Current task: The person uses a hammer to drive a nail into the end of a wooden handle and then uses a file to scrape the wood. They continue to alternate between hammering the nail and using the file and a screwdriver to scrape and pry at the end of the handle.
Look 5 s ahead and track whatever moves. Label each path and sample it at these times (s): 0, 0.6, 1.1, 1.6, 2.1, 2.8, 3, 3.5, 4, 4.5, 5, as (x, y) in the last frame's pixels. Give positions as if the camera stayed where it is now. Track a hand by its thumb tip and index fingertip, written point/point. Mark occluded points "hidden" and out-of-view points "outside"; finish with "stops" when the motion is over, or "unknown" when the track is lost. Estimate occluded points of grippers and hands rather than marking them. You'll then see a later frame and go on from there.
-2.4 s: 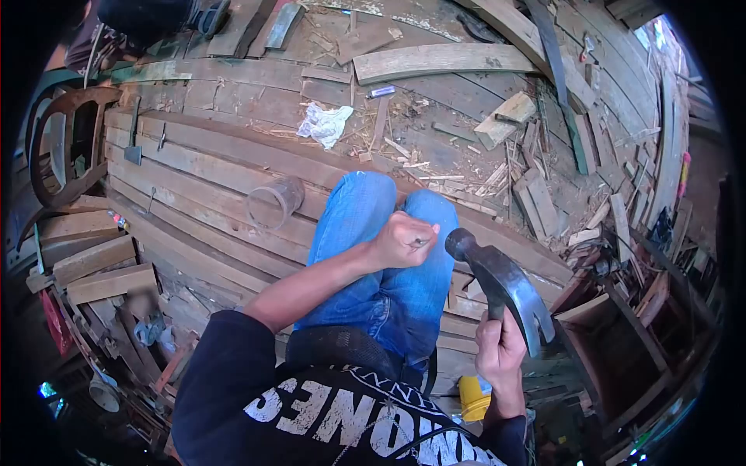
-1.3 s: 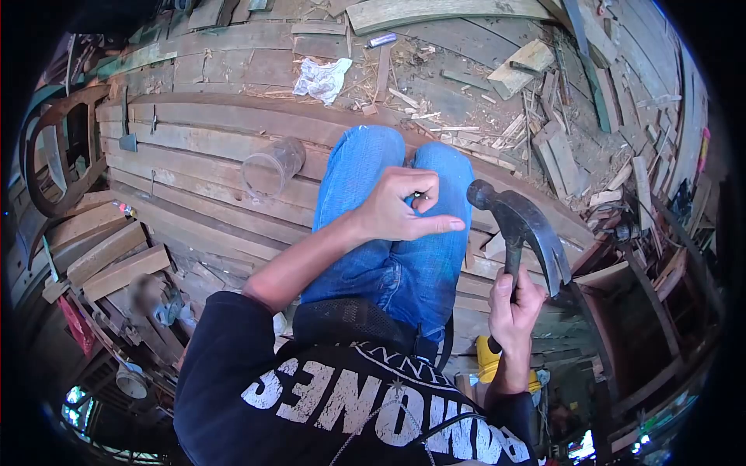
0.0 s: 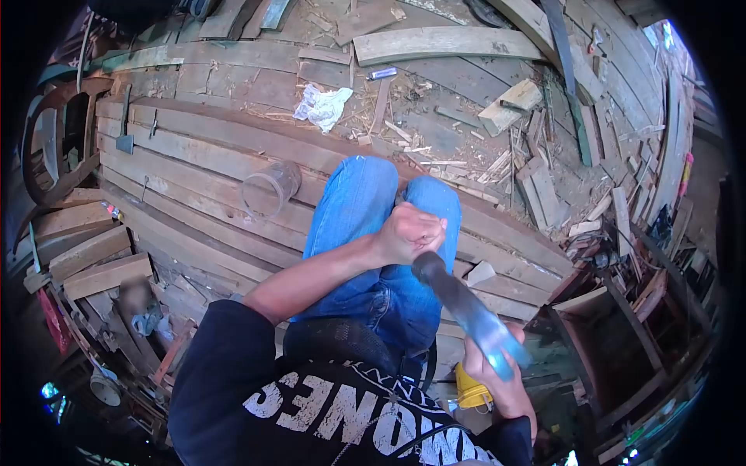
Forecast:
steel claw hammer: (476, 320) (497, 301) (472, 297) (496, 307) (470, 301) (492, 284) (481, 294) (493, 317) (481, 309) (468, 294) (497, 321)
right hand: (457, 331)/(472, 328) (480, 325)/(477, 311) (459, 325)/(471, 313) (469, 323)/(476, 318) (466, 322)/(477, 316) (476, 314)/(479, 325) (463, 329)/(467, 325) (469, 342)/(472, 342) (465, 333)/(469, 333) (457, 314)/(463, 309) (460, 338)/(469, 337)

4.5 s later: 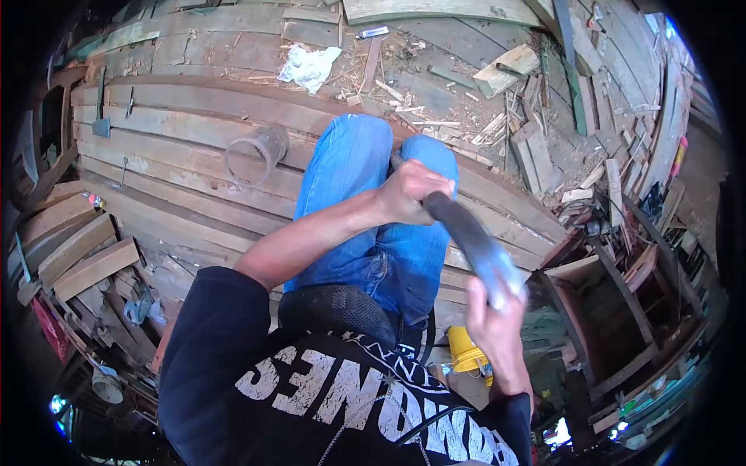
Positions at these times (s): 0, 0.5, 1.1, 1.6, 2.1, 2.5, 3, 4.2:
steel claw hammer: (480, 259) (511, 287) (518, 295) (491, 274) (473, 262) (492, 276) (472, 268) (502, 270)
right hand: (470, 280)/(474, 274) (474, 306)/(483, 304) (468, 302)/(480, 295) (465, 299)/(481, 298) (462, 291)/(476, 291) (475, 293)/(481, 287) (461, 296)/(469, 289) (469, 296)/(479, 293)

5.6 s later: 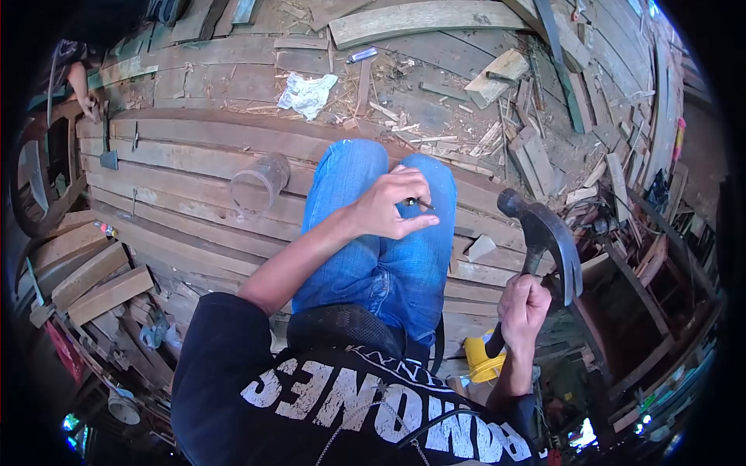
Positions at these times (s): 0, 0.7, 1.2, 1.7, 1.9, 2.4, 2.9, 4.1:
steel claw hammer: (534, 256) (499, 255) (472, 241) hidden hidden hidden hidden hidden
round wooden tool handle: (411, 202) (402, 197) (391, 194) (353, 299) (325, 321) (293, 339) (295, 373) (351, 369)
long thin nail-like metal tool: hidden hidden hidden hidden (411, 125) (414, 123) (383, 391) (387, 444)
left hand: (435, 220)/(420, 210) (423, 198)/(409, 196) (412, 189)/(401, 194) (385, 267)/(373, 283) (346, 292)/(338, 310) (303, 319)/(300, 336) (308, 369)/(293, 376) (369, 367)/(345, 366)
right hand: (521, 279)/(511, 300) (492, 260)/(488, 281) (465, 241)/(466, 248) (464, 160)/(467, 162) (417, 127)/(421, 121) (416, 126)/(420, 123) (390, 381)/(388, 375) (381, 430)/(381, 441)

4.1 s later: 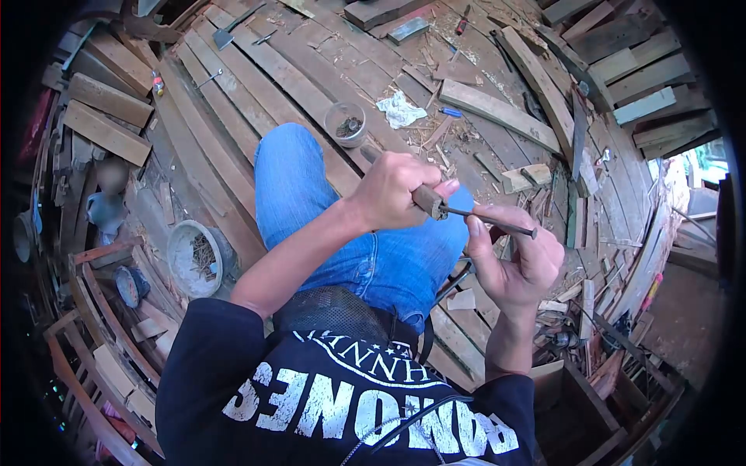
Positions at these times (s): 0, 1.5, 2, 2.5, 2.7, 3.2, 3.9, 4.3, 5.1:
round wooden tool handle: (427, 200) (442, 202) (444, 193) (442, 191) (440, 190) (444, 184) (443, 190) (435, 173) (421, 191)
long thin nail-like metal tool: (490, 220) (467, 200) (466, 184) (461, 183) (459, 180) (461, 170) (463, 169) (454, 178) hidden
left hand: (456, 190)/(422, 196) (452, 210)/(445, 199) (458, 200)/(448, 195) (452, 198)/(446, 194) (446, 193)/(446, 189) (451, 188)/(449, 187) (439, 191)/(447, 189) (440, 183)/(451, 173) (427, 202)/(440, 189)
right hand: (474, 220)/(486, 210) (468, 201)/(472, 210) (468, 184)/(474, 195) (463, 183)/(466, 193) (460, 179)/(464, 187) (462, 173)/(467, 185) (461, 169)/(466, 180) (452, 176)/(459, 185) (436, 192)/(443, 201)

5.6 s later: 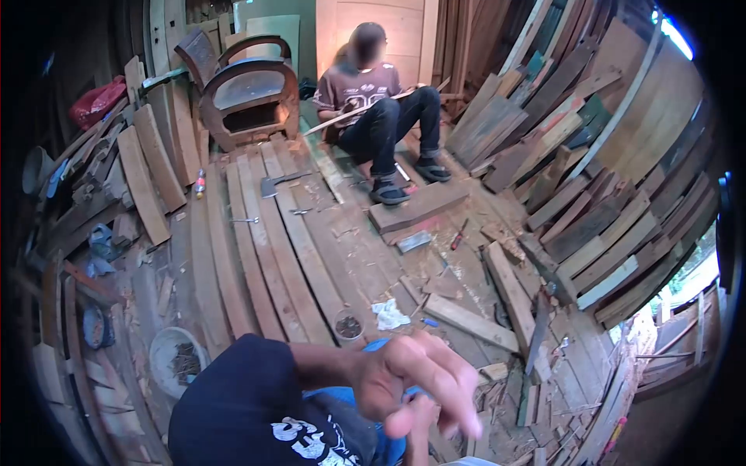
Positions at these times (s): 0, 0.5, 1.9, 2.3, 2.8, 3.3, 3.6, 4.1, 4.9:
steel claw hammer: (422, 444) (422, 444) (422, 444) (422, 444) (422, 444) (422, 444) (422, 444) (422, 444) (404, 456)
round wooden tool handle: hidden hidden (405, 390) (404, 389) (412, 381) (409, 386) (410, 386) (417, 396) (430, 385)
left hand: (419, 431)/(470, 421) (415, 447)/(430, 441) (405, 397)/(414, 391) (408, 393)/(413, 390) (411, 383)/(428, 378) (397, 390)/(412, 381) (404, 392)/(420, 381) (424, 397)/(431, 395) (426, 370)/(421, 384)
right hand: (410, 387)/(414, 391) (409, 397)/(414, 401) (412, 395)/(415, 399) (415, 390)/(418, 398) (420, 387)/(423, 387) (423, 392)/(423, 397) (422, 392)/(422, 396) (416, 399)/(421, 399) (384, 459)/(397, 465)

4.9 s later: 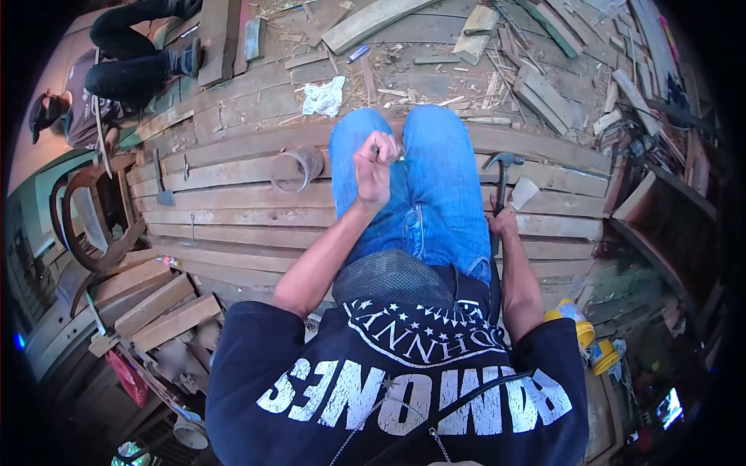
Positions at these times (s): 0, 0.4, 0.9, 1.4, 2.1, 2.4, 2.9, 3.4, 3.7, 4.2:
left hand: (350, 155)/(383, 159) (388, 138)/(379, 162) (394, 131)/(379, 158) (363, 123)/(367, 153) (384, 133)/(380, 157) (384, 134)/(379, 157) (386, 134)/(378, 157) (384, 138)/(368, 150) (379, 132)/(368, 149) (404, 138)/(385, 161)
right hand: (487, 214)/(506, 205) (493, 199)/(505, 207) (501, 203)/(508, 210) (501, 202)/(511, 207) (502, 202)/(512, 207) (502, 202)/(512, 207) (500, 202)/(510, 208) (500, 203)/(510, 206) (500, 203)/(510, 205) (491, 207)/(502, 212)

